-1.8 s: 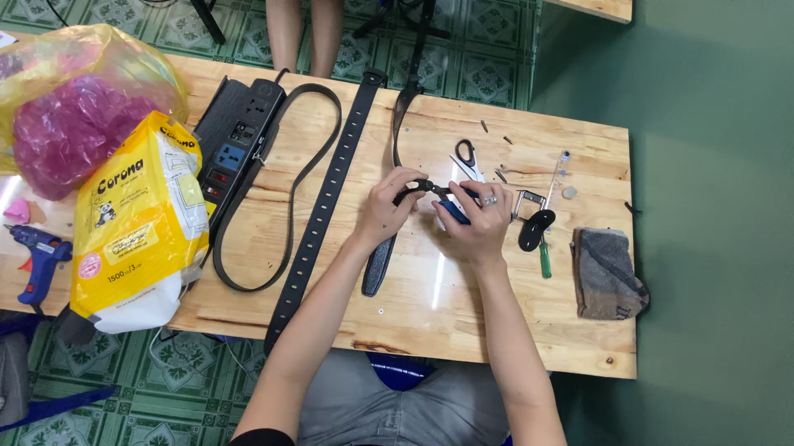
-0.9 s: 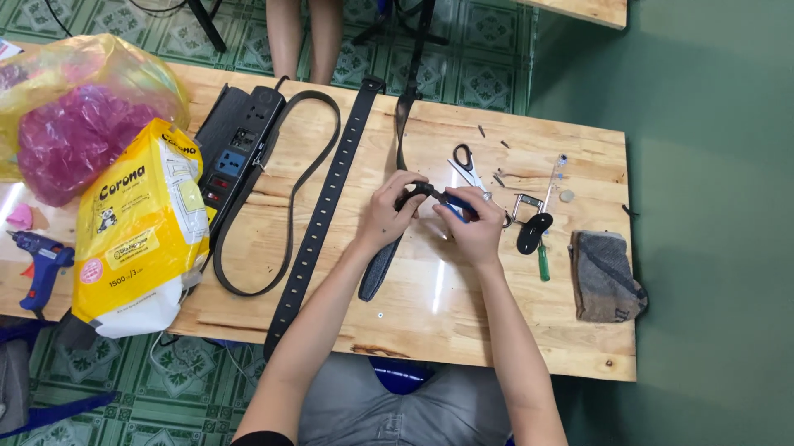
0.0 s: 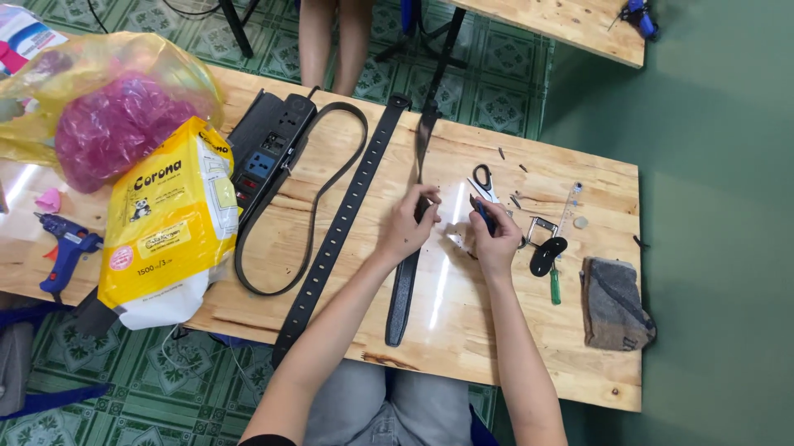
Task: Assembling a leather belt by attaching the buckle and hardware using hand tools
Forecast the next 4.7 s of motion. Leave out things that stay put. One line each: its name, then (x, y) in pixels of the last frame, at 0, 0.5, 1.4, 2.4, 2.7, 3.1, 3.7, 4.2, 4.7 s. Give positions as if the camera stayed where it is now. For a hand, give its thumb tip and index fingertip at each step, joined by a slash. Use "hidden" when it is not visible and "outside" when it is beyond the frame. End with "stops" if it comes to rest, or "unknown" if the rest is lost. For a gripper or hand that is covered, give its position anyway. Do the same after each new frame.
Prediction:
blue-handled cutting pliers: (483, 213) (464, 223) (469, 221) (453, 227) (457, 222) (458, 221) (458, 222) (456, 221) (453, 234)
left hand: (433, 205)/(438, 195) (448, 206)/(450, 202) (446, 207)/(441, 206) (444, 205)/(447, 202) (443, 205)/(449, 196) (446, 210)/(447, 200) (439, 209)/(447, 195) (441, 207)/(438, 172) (428, 201)/(431, 173)
right hand: (470, 212)/(478, 198) (448, 221)/(463, 205) (458, 219)/(471, 203) (438, 232)/(450, 208) (449, 220)/(457, 199) (448, 221)/(458, 196) (449, 221)/(463, 193) (451, 221)/(457, 201) (444, 245)/(449, 225)

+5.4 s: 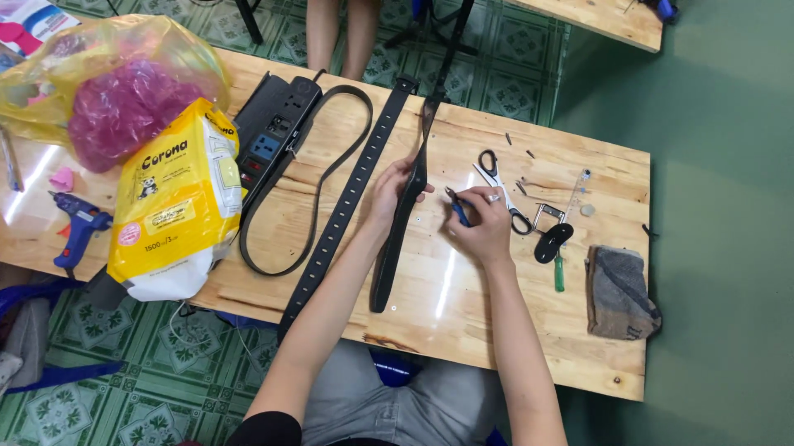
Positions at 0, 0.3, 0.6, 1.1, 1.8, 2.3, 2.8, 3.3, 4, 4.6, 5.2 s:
plain black leather belt: (418, 171) (424, 169) (435, 171) (438, 168) (470, 184) (447, 197) (456, 194) (437, 183) (437, 183) (438, 186) (430, 185)
blue-handled cutting pliers: (459, 207) (484, 199) (489, 198) (478, 203) (475, 212) (466, 218) (473, 218) (468, 213) (472, 207) (470, 206) (465, 206)
left hand: (408, 175)/(415, 159) (426, 180)/(413, 151) (438, 199)/(424, 160) (436, 192)/(433, 159) (451, 211)/(453, 193) (447, 212)/(444, 196) (455, 203)/(459, 185) (444, 190)/(443, 175) (442, 188)/(449, 178) (441, 190)/(449, 180) (433, 190)/(445, 183)
right hand: (455, 213)/(459, 197) (474, 202)/(484, 188) (488, 196)/(493, 186) (464, 197)/(477, 195) (460, 205)/(479, 185) (440, 214)/(455, 194) (457, 205)/(466, 191) (453, 205)/(468, 189) (464, 202)/(475, 193) (462, 203)/(469, 192) (459, 200)/(468, 194)

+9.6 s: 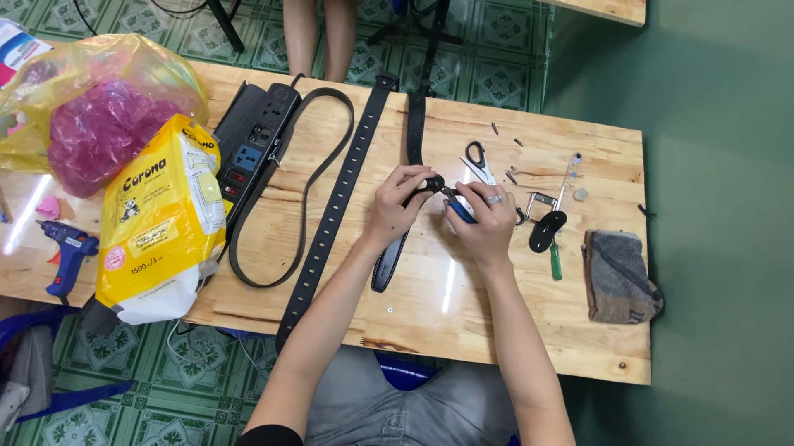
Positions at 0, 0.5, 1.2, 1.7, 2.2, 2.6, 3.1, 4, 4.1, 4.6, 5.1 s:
blue-handled cutting pliers: (458, 203) (465, 199) (459, 204) (459, 204) (477, 199) (459, 203) (462, 202) (476, 194) (474, 196) (459, 202) (459, 205)
right hand: (450, 199)/(456, 185) (458, 196)/(466, 183) (450, 199)/(456, 189) (449, 198)/(457, 183) (466, 193)/(471, 180) (448, 199)/(458, 182) (450, 199)/(462, 184) (464, 190)/(473, 176) (458, 194)/(469, 177) (453, 199)/(460, 187) (454, 204)/(453, 185)

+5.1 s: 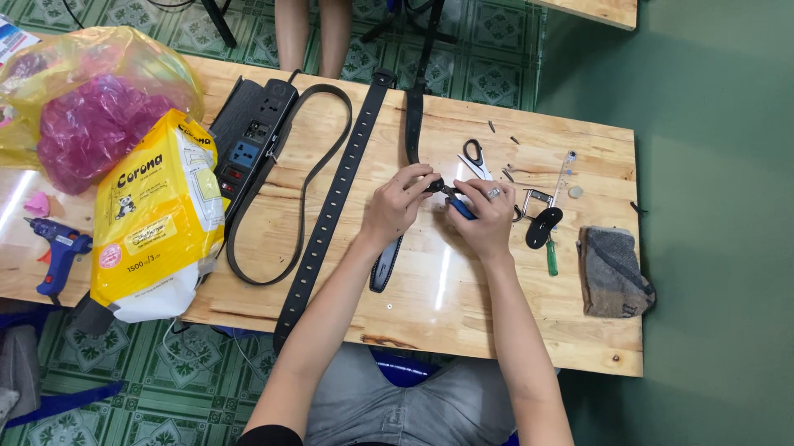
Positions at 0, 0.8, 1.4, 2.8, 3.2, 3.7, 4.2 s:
plain black leather belt: (427, 183) (427, 183) (426, 182) (417, 170) (429, 170) stops
left hand: (431, 189)/(438, 176) (433, 192)/(438, 176) (434, 190)/(438, 173) (413, 170)/(411, 173) (415, 178)/(422, 178) stops

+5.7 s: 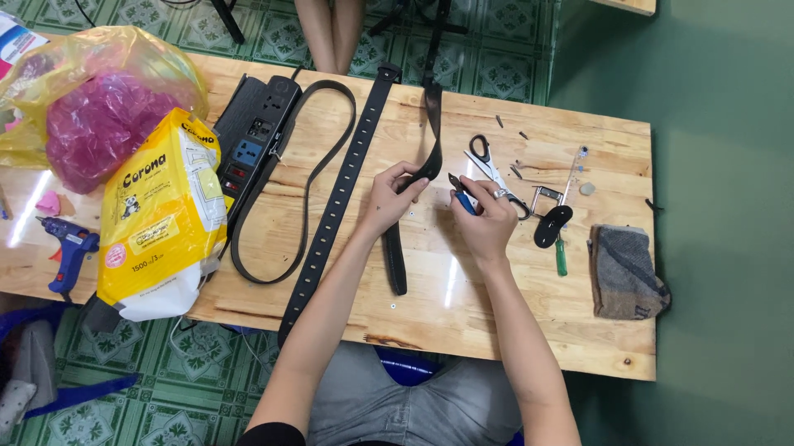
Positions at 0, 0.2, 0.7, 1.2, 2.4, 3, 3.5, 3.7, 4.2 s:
plain black leather belt: (432, 166) (430, 162) (424, 167) (415, 162) stops
right hand: (455, 194)/(461, 178) (454, 195)/(460, 181) (444, 197)/(449, 184) (445, 192)/(444, 182) stops

